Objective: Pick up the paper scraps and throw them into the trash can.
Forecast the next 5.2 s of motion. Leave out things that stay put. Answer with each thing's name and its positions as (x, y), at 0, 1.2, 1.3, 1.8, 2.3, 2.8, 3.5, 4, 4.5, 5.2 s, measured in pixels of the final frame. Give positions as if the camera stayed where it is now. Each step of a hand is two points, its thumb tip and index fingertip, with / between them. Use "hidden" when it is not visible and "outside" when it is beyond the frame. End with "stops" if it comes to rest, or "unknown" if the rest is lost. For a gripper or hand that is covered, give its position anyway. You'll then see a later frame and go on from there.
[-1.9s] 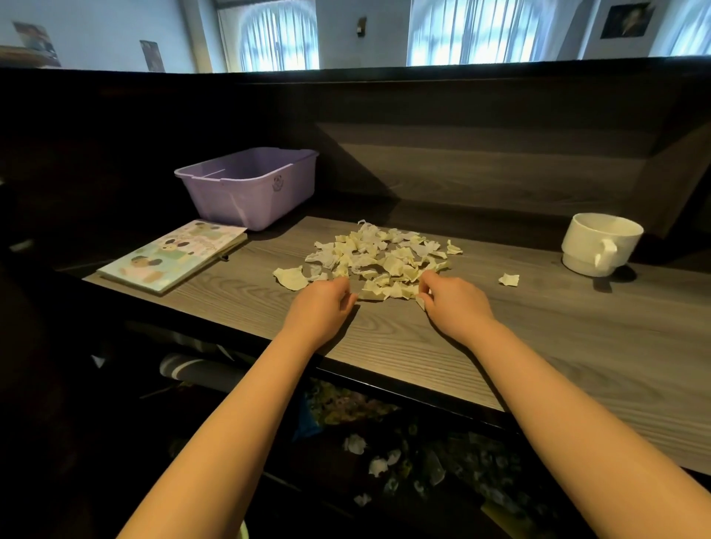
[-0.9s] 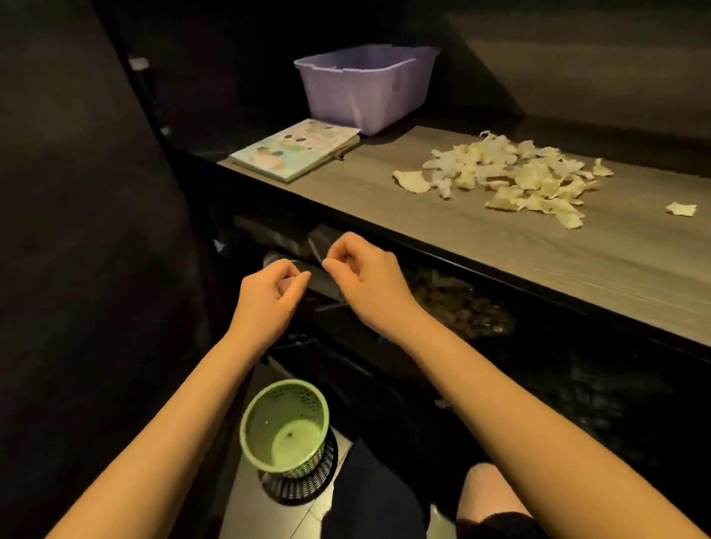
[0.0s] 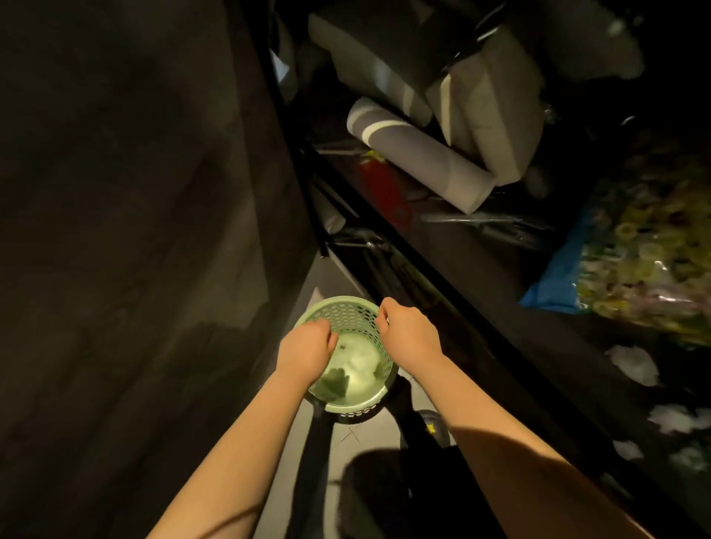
left hand: (336, 326)/(325, 335) (310, 350)/(297, 320) (312, 349)/(299, 318) (363, 355)/(337, 279) unknown
right hand: (381, 311)/(385, 319) (353, 325)/(363, 303) (358, 327)/(366, 304) (442, 380)/(439, 315) unknown

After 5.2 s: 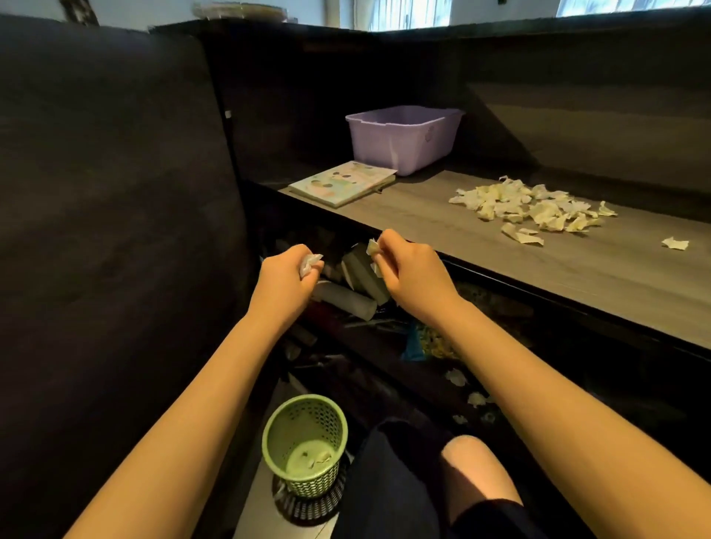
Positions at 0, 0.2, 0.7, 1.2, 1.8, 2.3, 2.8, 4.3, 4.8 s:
bunch of white paper scraps: (310, 263) (294, 300) (284, 358) (299, 403) (311, 426) hidden hidden hidden hidden
bunch of yellowish paper scraps: (374, 251) (342, 287) (315, 341) (314, 362) (319, 372) (293, 408) (298, 433) hidden hidden
left hand: (317, 260)/(313, 266) (298, 297)/(295, 303) (287, 354)/(281, 360) (298, 398)/(293, 403) (292, 414)/(280, 401) (273, 410)/(266, 400) (274, 418)/(266, 406) (439, 224)/(428, 203) (539, 229)/(497, 197)
right hand: (372, 253)/(380, 253) (341, 291)/(350, 293) (314, 344)/(321, 347) (314, 363)/(320, 369) (318, 374)/(326, 380) (300, 408)/(295, 407) (305, 414)/(301, 395) (499, 213)/(493, 192) (551, 206)/(569, 193)

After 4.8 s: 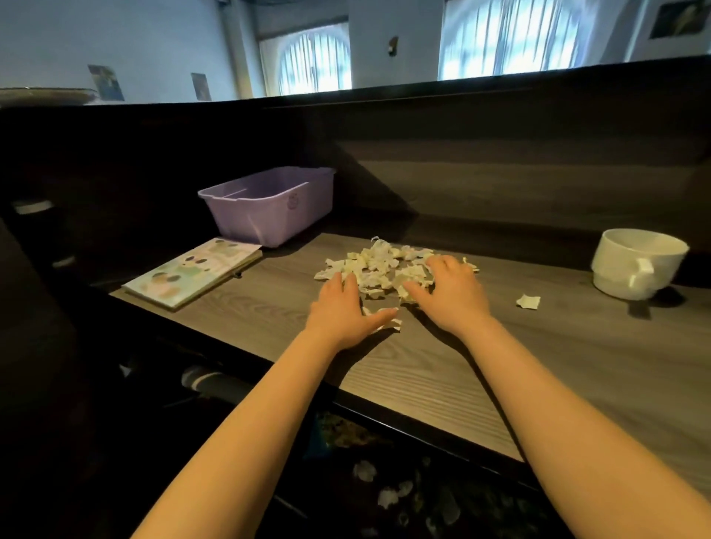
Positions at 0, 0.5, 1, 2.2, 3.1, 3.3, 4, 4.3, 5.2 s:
handful of torn paper scraps: (383, 320) (383, 312) (374, 303) (382, 293) (388, 293) (380, 297) (297, 304) (220, 346) (128, 520)
handful of torn paper scraps: (420, 280) (422, 288) (433, 270) (436, 298) (419, 292) (422, 285) (357, 274) (276, 303) (185, 491)
left hand: (394, 311)/(354, 273) (389, 311)/(372, 298) (379, 302)/(372, 305) (385, 287)/(377, 298) (385, 283)/(382, 294) (372, 275)/(374, 292) (288, 279)/(292, 299) (213, 308)/(213, 332) (135, 505)/(136, 524)
right hand: (404, 280)/(424, 259) (417, 290)/(419, 289) (424, 264)/(424, 277) (420, 309)/(420, 305) (410, 298)/(413, 302) (417, 286)/(417, 292) (346, 274)/(344, 278) (269, 300)/(267, 303) (185, 488)/(184, 487)

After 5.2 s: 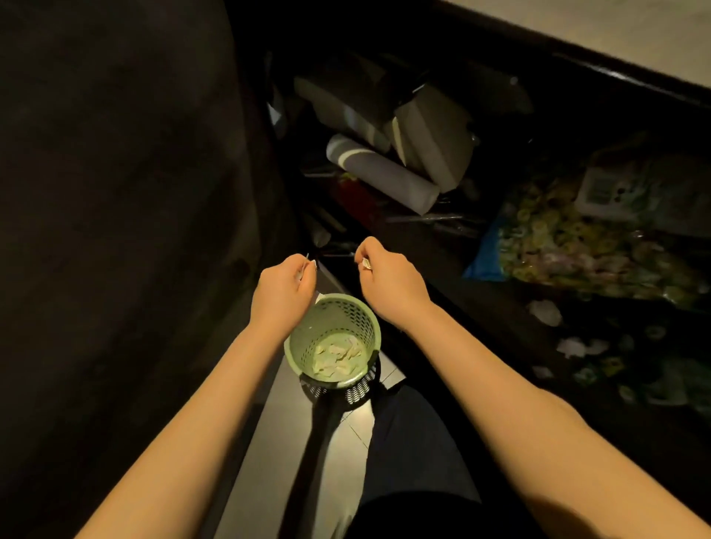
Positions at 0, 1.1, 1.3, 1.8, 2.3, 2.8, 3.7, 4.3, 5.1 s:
handful of torn paper scraps: (304, 270) (334, 339) hidden hidden hidden hidden hidden hidden hidden
handful of torn paper scraps: (366, 263) (357, 293) (337, 289) (326, 340) hidden hidden hidden hidden hidden
left hand: (310, 259)/(309, 277) (317, 324)/(307, 307) (310, 319)/(306, 307) (306, 325)/(303, 309) (302, 318)/(297, 297) (326, 271)/(316, 221) outside outside outside
right hand: (363, 260)/(360, 259) (358, 294)/(354, 290) (340, 290)/(337, 287) (331, 325)/(334, 303) (338, 309)/(341, 287) (389, 283)/(392, 231) outside outside outside

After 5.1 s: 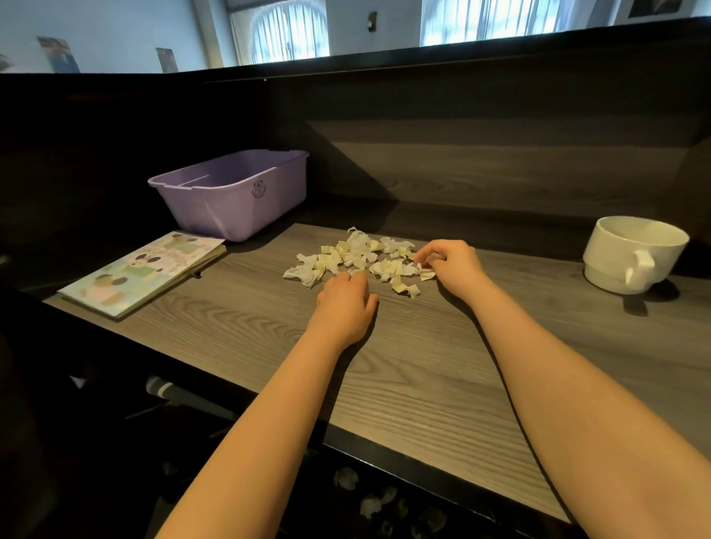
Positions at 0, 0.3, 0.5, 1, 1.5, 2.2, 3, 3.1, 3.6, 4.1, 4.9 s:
handful of torn paper scraps: (350, 276) (356, 276) (347, 271) (350, 279) (350, 283) (351, 273) (238, 311) (218, 318) (76, 366) hidden hidden
handful of torn paper scraps: (422, 272) (422, 272) (418, 269) (406, 266) (426, 225) (390, 272) (359, 248) (348, 250) (173, 353) (53, 529) outside
left hand: (375, 292)/(366, 289) (375, 291)/(367, 293) (375, 289)/(355, 274) (368, 288)/(357, 291) (368, 289)/(350, 279) (355, 267)/(351, 287) (275, 255)/(266, 281) (257, 260)/(244, 287) (106, 336)/(83, 365) (3, 504)/outside outside
right hand: (433, 256)/(413, 260) (439, 242)/(431, 242) (402, 265)/(425, 247) (398, 264)/(405, 270) (413, 221)/(416, 229) (383, 294)/(387, 281) (352, 252)/(358, 259) (340, 255)/(342, 253) (188, 342)/(198, 335) (77, 505)/(94, 488) outside

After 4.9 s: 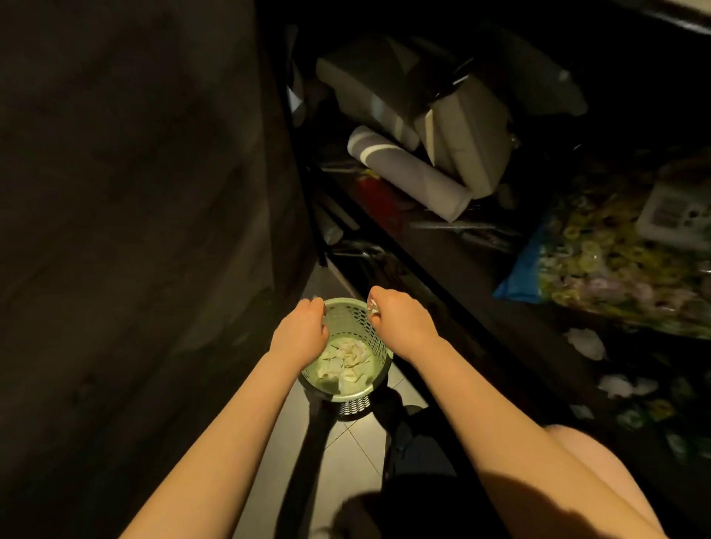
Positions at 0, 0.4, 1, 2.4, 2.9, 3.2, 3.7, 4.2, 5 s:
handful of torn paper scraps: hidden (340, 321) (331, 349) hidden hidden hidden hidden hidden hidden
handful of torn paper scraps: (374, 308) (380, 318) (350, 318) (365, 412) (365, 412) hidden hidden hidden hidden
left hand: (326, 323)/(322, 310) (338, 334)/(334, 302) (310, 332)/(304, 313) (411, 288)/(398, 221) outside outside outside outside outside
right hand: (374, 308)/(373, 304) (379, 322)/(379, 318) (359, 326)/(351, 312) (495, 299)/(494, 229) unknown

